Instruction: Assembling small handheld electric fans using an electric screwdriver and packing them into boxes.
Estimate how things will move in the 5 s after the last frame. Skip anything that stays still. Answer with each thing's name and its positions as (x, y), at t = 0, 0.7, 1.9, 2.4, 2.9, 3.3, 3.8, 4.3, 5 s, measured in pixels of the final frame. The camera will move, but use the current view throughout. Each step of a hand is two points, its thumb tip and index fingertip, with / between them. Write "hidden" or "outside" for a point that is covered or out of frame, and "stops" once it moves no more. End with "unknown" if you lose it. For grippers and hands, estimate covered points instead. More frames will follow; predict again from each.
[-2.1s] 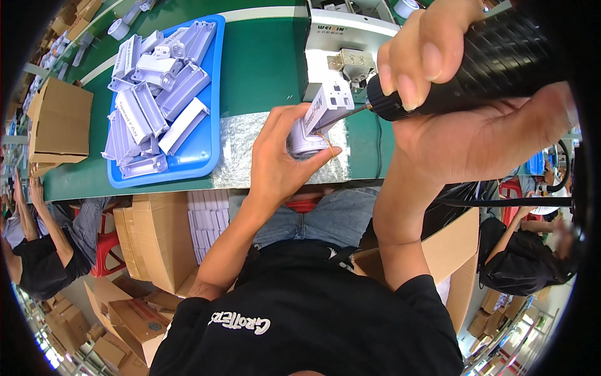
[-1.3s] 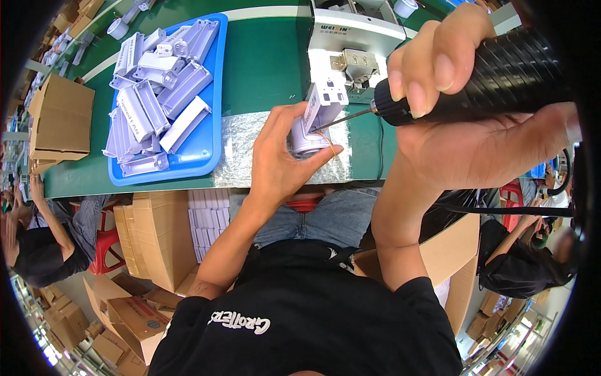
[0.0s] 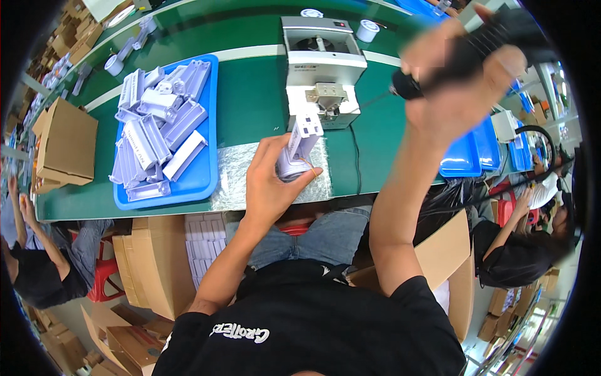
black electric screwdriver: (465, 58) (449, 71) (401, 69) (488, 139) (461, 87) (458, 95) (462, 94) (463, 97) (392, 26)
lavender fan with handle: (300, 148) (302, 145) (301, 147) (305, 155) (162, 27) (160, 33) stops
round lavender fan head: (311, 14) (311, 14) (311, 14) (311, 14) (311, 14) (311, 14) (311, 14) (280, 14) (162, 221)
left hand: (317, 172)/(294, 139) (317, 169)/(293, 136) (318, 169)/(297, 135) (316, 179)/(302, 140) (192, 50)/(182, 44) (170, 39)/(160, 45) (250, 3)/(240, 10) (287, 11)/(284, 13) (146, 252)/(146, 211)
right hand: (523, 86)/(479, 11) (521, 81)/outside (460, 60)/outside (528, 174)/(487, 79) (394, 139)/(393, 134) (383, 153)/(383, 149) (383, 155)/(381, 155) (382, 150)/(381, 149) (194, 153)/(186, 142)

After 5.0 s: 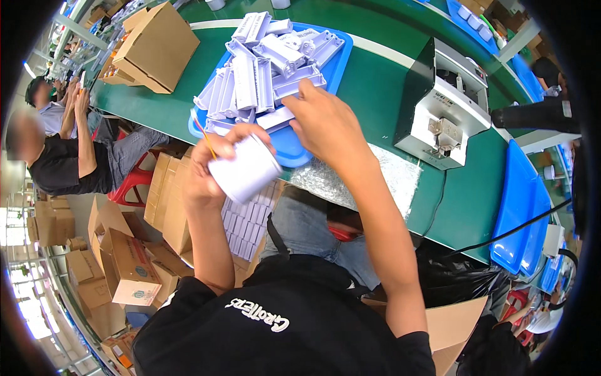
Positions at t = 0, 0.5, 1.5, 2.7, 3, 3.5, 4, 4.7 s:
black electric screwdriver: (537, 116) (537, 116) (537, 116) (537, 116) (537, 116) (537, 116) (549, 184) (538, 146)
round lavender fan head: (244, 169) (370, 169) (388, 171) (395, 174) (383, 176) (394, 185) (393, 174) (389, 172)
lavender fan handle shell: (277, 118) (443, 136) (419, 171) (411, 161) (383, 158) (396, 169) (402, 154) (399, 153)
left hand: (208, 192)/(230, 151) (365, 193)/(377, 180) (386, 195)/(397, 147) (382, 186)/(391, 153) (365, 189)/(373, 153) (382, 198)/(390, 159) (381, 190)/(387, 151) (381, 190)/(384, 150)
right hand: (297, 117)/(294, 103) (413, 143)/(427, 126) (405, 180)/(424, 157) (383, 183)/(394, 175) (384, 195)/(389, 189) (485, 198)/(490, 196) (555, 178)/(549, 135) unknown

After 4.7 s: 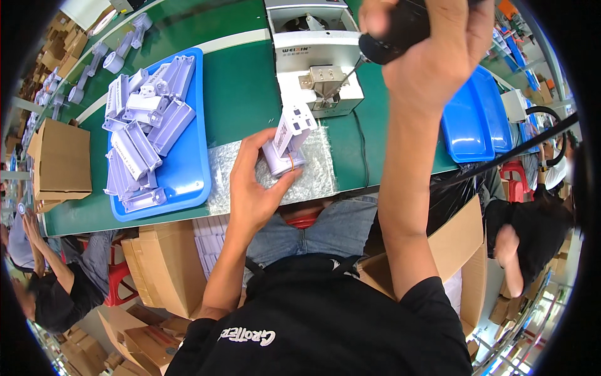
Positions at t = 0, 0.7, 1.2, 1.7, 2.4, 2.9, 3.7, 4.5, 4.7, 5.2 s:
black electric screwdriver: (418, 23) (402, 87) (400, 81) (473, 54) (460, 79) (426, 81) (431, 67) (465, 57) (477, 112) (439, 74)
lavender fan handle shell: (294, 127) (295, 128) (296, 125) (279, 129) (299, 129) (300, 129) (308, 131) (304, 128) stops
left hand: (296, 172)/(276, 134) (299, 170)/(278, 129) (299, 169)/(279, 129) (299, 172)/(281, 133) (304, 171)/(287, 130) (305, 172)/(290, 129) stops
right hand: outside (539, 83)/outside unknown

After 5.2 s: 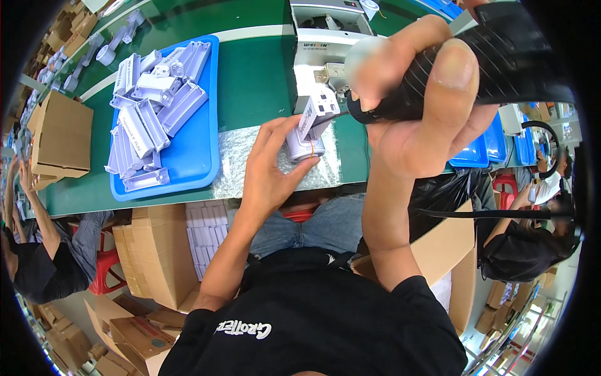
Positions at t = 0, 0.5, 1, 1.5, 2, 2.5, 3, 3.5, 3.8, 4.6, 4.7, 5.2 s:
black electric screwdriver: (441, 75) (458, 93) (487, 141) (475, 99) (476, 99) (466, 86) (445, 28) stops
round lavender fan head: (305, 145) (296, 146) (277, 148) (195, 18) (179, 23) (163, 30) stops
lavender fan handle shell: (318, 113) (319, 116) (301, 113) outside (183, 7) stops
lavender fan handle shell: (198, 61) (198, 61) (198, 61) (198, 61) (198, 61) (198, 61) (230, 64) (353, 152) (359, 121) (247, 54) (251, 35) (298, 179)
lavender fan handle shell: (187, 57) (187, 57) (187, 57) (187, 57) (187, 57) (187, 57) (214, 55) (337, 146) (339, 117) (232, 59) (233, 42) (267, 172)
left hand: (312, 160)/(300, 117) (315, 160)/(304, 120) (305, 164)/(290, 117) (204, 17)/(191, 21) (194, 31)/(180, 31) (193, 57)/(185, 54) (215, 58)/(204, 62) (332, 150)/(324, 140) (295, 160)/(292, 157) (286, 193)/(279, 193) (285, 195)/(278, 195) (283, 193)/(256, 154)
right hand: (476, 72)/(454, 8) (477, 82)/(418, 66) (479, 139)/(485, 94) (387, 144)/(390, 138) (388, 146)/(391, 141) (382, 144)/(386, 139) (349, 159)/(361, 125) (371, 152)/(357, 122) (372, 120)/(361, 91) (243, 69)/(246, 38) (244, 64)/(250, 29) (291, 183)/(287, 158)

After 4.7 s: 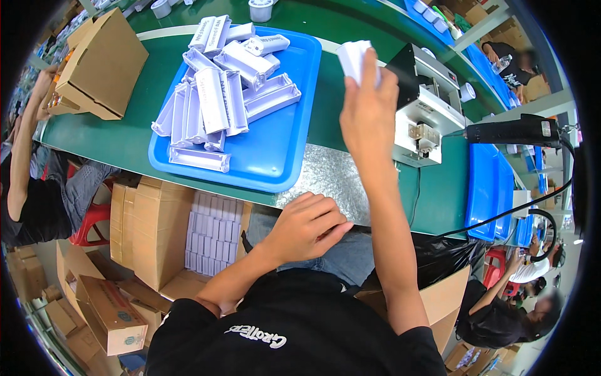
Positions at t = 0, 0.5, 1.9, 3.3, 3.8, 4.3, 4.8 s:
lavender fan handle shell: (363, 62) (357, 212) (384, 180) (437, 194) (418, 199) stops
lavender fan handle shell: (349, 61) (337, 197) (332, 151) (323, 160) stops
left hand: (345, 225)/(339, 224) (348, 224)/(335, 180) (313, 163)/(339, 151) (372, 221)/(368, 222) (378, 221)/(368, 222) (384, 223)/(364, 226) (385, 213)/(383, 214)
right hand: (350, 87)/(371, 58) (364, 219)/(355, 191) (393, 186)/(378, 168) (456, 201)/(440, 175) (424, 204)/(427, 189) (416, 193)/(426, 182) (419, 197)/(425, 189)

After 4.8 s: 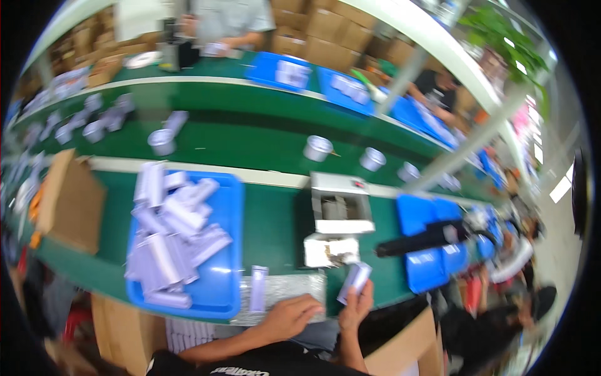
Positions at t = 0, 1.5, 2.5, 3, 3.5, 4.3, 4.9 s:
lavender fan handle shell: (354, 282) (368, 282) (341, 282) (339, 285) (342, 273) (356, 286) (368, 288)
round lavender fan head: (317, 148) (317, 148) (317, 148) (354, 157) (284, 73) (296, 292) (295, 286)
left hand: (320, 310)/(320, 310) (328, 322)/(327, 319) (366, 147)/(358, 151) (360, 171)/(374, 159) (284, 80)/(290, 67) (300, 315)/(307, 297) (309, 301)/(308, 296)
right hand: (352, 287)/(359, 277) (364, 287)/(375, 273) (334, 289)/(347, 274) (331, 293)/(347, 277) (334, 285)/(349, 268) (350, 291)/(365, 275) (358, 298)/(386, 277)

